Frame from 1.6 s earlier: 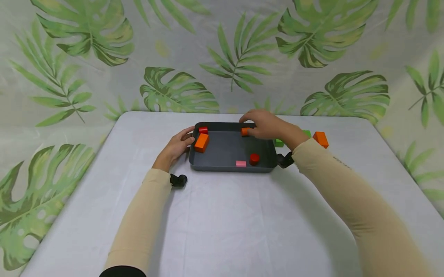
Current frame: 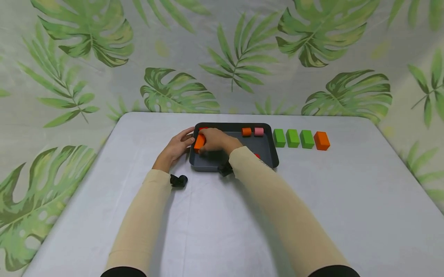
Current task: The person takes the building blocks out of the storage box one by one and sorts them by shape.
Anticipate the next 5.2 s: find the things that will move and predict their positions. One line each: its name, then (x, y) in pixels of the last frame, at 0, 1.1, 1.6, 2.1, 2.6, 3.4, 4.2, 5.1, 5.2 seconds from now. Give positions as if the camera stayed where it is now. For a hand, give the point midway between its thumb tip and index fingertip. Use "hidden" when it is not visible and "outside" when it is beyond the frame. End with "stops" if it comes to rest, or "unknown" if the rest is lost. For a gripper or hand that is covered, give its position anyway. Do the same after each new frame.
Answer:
orange rectangular block: (200, 142) (211, 141) (231, 140) (251, 136) (289, 137) (335, 136) (339, 141) (334, 142) (334, 142)
right hand: (202, 142) (211, 141) (231, 140) (251, 136) (288, 136) (335, 136) (341, 140) (337, 141) (337, 141)

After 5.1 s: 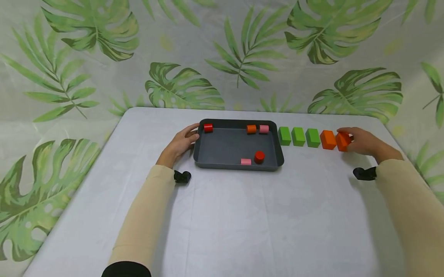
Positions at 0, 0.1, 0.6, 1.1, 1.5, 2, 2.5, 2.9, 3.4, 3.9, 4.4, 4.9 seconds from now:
red cylinder block: (259, 157) (259, 157) (259, 157) (259, 157) (259, 157) (259, 157) (259, 157) (259, 157) (259, 157) (260, 157) (269, 146) (297, 140)
right hand: (344, 140) (344, 140) (344, 140) (347, 133) (341, 129) (318, 123) (286, 133) (267, 147) (261, 155) (261, 157) (270, 146) (297, 140)

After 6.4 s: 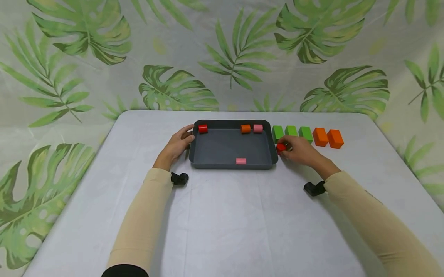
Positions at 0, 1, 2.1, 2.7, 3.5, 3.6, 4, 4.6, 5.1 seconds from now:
pink cylinder block: (241, 161) (241, 161) (239, 160) (238, 157) (257, 145) (265, 142) (301, 145) (301, 148) (296, 150)
right hand: (282, 148) (271, 145) (238, 161) (238, 156) (258, 145) (265, 141) (299, 146) (301, 148) (294, 149)

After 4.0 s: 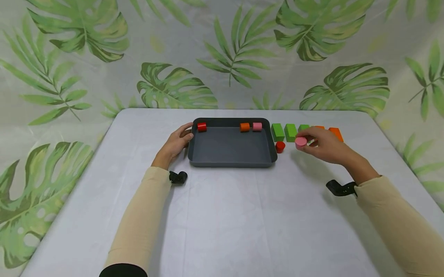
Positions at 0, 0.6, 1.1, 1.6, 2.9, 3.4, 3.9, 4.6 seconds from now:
right hand: (298, 144) (301, 147) (293, 147) (295, 148) (302, 141) (291, 134) (267, 126) (219, 126)

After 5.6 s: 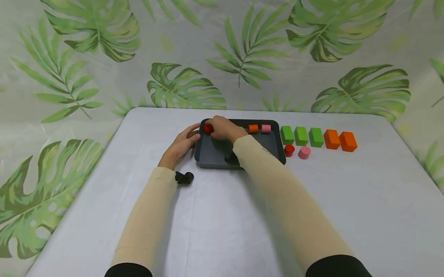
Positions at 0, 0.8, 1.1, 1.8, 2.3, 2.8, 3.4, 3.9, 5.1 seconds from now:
red cylinder block: (208, 129) (207, 132) (207, 132) (246, 114) (272, 116) (298, 122) (333, 146) (332, 149) (320, 153)
right hand: (211, 130) (208, 132) (211, 133) (245, 116) (272, 119) (298, 125) (333, 147) (332, 149) (321, 153)

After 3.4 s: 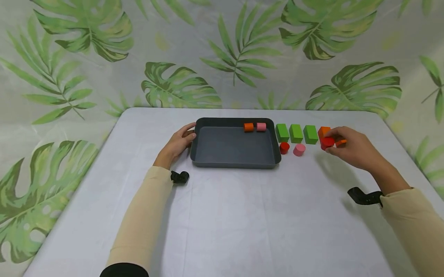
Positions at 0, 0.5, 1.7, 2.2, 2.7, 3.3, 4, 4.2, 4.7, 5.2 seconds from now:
red cylinder block: (327, 143) (326, 146) (314, 150) stops
right hand: (326, 144) (326, 147) (315, 150) (315, 147) (314, 134) (271, 125) (248, 124) (248, 124) (246, 130) (242, 134)

